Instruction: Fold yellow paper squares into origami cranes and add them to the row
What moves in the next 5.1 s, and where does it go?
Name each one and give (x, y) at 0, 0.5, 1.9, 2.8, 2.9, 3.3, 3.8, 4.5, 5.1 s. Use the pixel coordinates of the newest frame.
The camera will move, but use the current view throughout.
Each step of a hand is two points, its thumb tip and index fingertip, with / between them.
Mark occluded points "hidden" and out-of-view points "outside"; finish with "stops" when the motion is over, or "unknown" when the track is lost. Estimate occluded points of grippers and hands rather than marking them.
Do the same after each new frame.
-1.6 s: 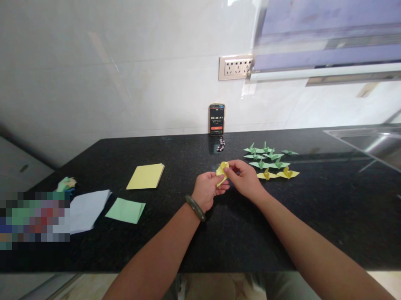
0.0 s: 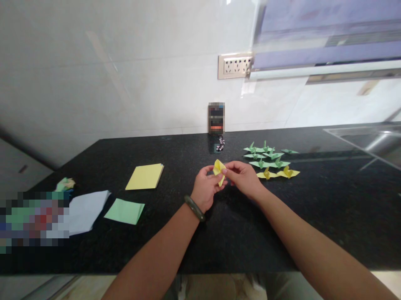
partly folded yellow origami paper: (219, 170) (221, 173) (220, 177) (219, 179) (219, 179) (221, 180) (223, 185) (223, 188) (224, 191)
left hand: (224, 174)/(218, 167) (219, 167)/(223, 168) (217, 165)/(223, 170) (220, 165)/(222, 168) (219, 165)/(221, 169) (221, 167)/(221, 169) (226, 171)/(226, 175) (231, 176)/(229, 180) (231, 179)/(230, 180)
right hand: (222, 170)/(222, 171) (223, 168)/(224, 172) (221, 169)/(222, 172) (222, 169)/(221, 172) (222, 169)/(221, 172) (222, 169)/(223, 171) (226, 168)/(226, 171) (232, 164)/(231, 169) (228, 175)/(229, 176)

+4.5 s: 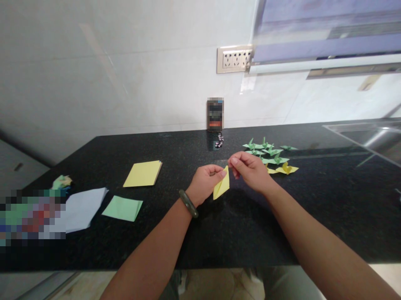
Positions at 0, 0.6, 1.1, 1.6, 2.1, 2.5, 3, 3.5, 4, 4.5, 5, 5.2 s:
partly folded yellow origami paper: (222, 184) (223, 187) (223, 186) (223, 187) (218, 177) (220, 178) (218, 180) stops
left hand: (230, 172)/(228, 176) (230, 175)/(229, 176) (229, 174)/(227, 176) (229, 173)/(226, 176) (220, 163)/(220, 167) (221, 164)/(222, 167) (221, 164)/(219, 168) stops
right hand: (231, 160)/(230, 165) (227, 171)/(227, 172) (227, 167)/(228, 172) (225, 171)/(226, 172) (222, 166)/(221, 168) (221, 166)/(224, 168) (220, 169)/(223, 170) (222, 166)/(220, 165) (222, 167)/(221, 167) stops

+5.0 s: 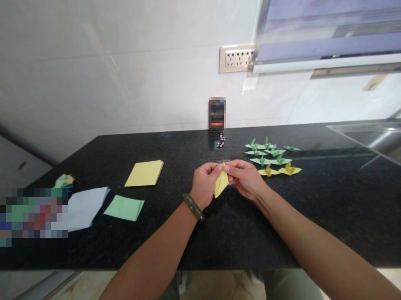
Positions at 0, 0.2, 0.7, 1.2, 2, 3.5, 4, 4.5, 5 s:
partly folded yellow origami paper: (221, 182) (222, 182) (222, 182) (222, 183) (222, 183) (225, 172) (224, 166) (230, 160) (223, 173)
left hand: (224, 166)/(223, 170) (224, 166)/(223, 170) (223, 165)/(223, 170) (223, 168)/(223, 171) (224, 169)/(225, 171) (230, 174)/(229, 171) (224, 170)/(226, 172) (221, 166)/(220, 169) (219, 161)/(218, 165)
right hand: (224, 168)/(224, 168) (224, 168)/(225, 168) (224, 166)/(224, 167) (224, 167)/(225, 167) (222, 170)/(225, 169) (229, 161)/(231, 164) (226, 166)/(229, 170) (230, 163)/(232, 164) (224, 169)/(221, 169)

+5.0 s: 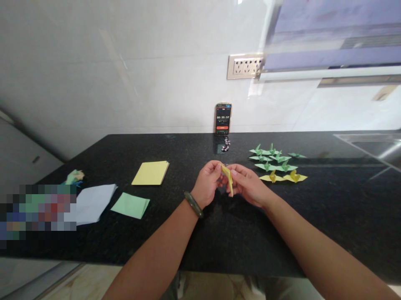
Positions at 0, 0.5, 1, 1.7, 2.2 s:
partly folded yellow origami paper: (228, 177) (230, 171) (231, 167) (228, 170) (226, 167)
left hand: (224, 165)/(223, 168) (236, 174)/(236, 174) (234, 177)/(235, 173) (230, 169)/(233, 168) (231, 171)/(231, 163)
right hand: (230, 172)/(226, 172) (233, 168)/(235, 164) (235, 170)/(235, 161) (236, 166)/(234, 165) (233, 167)/(228, 159)

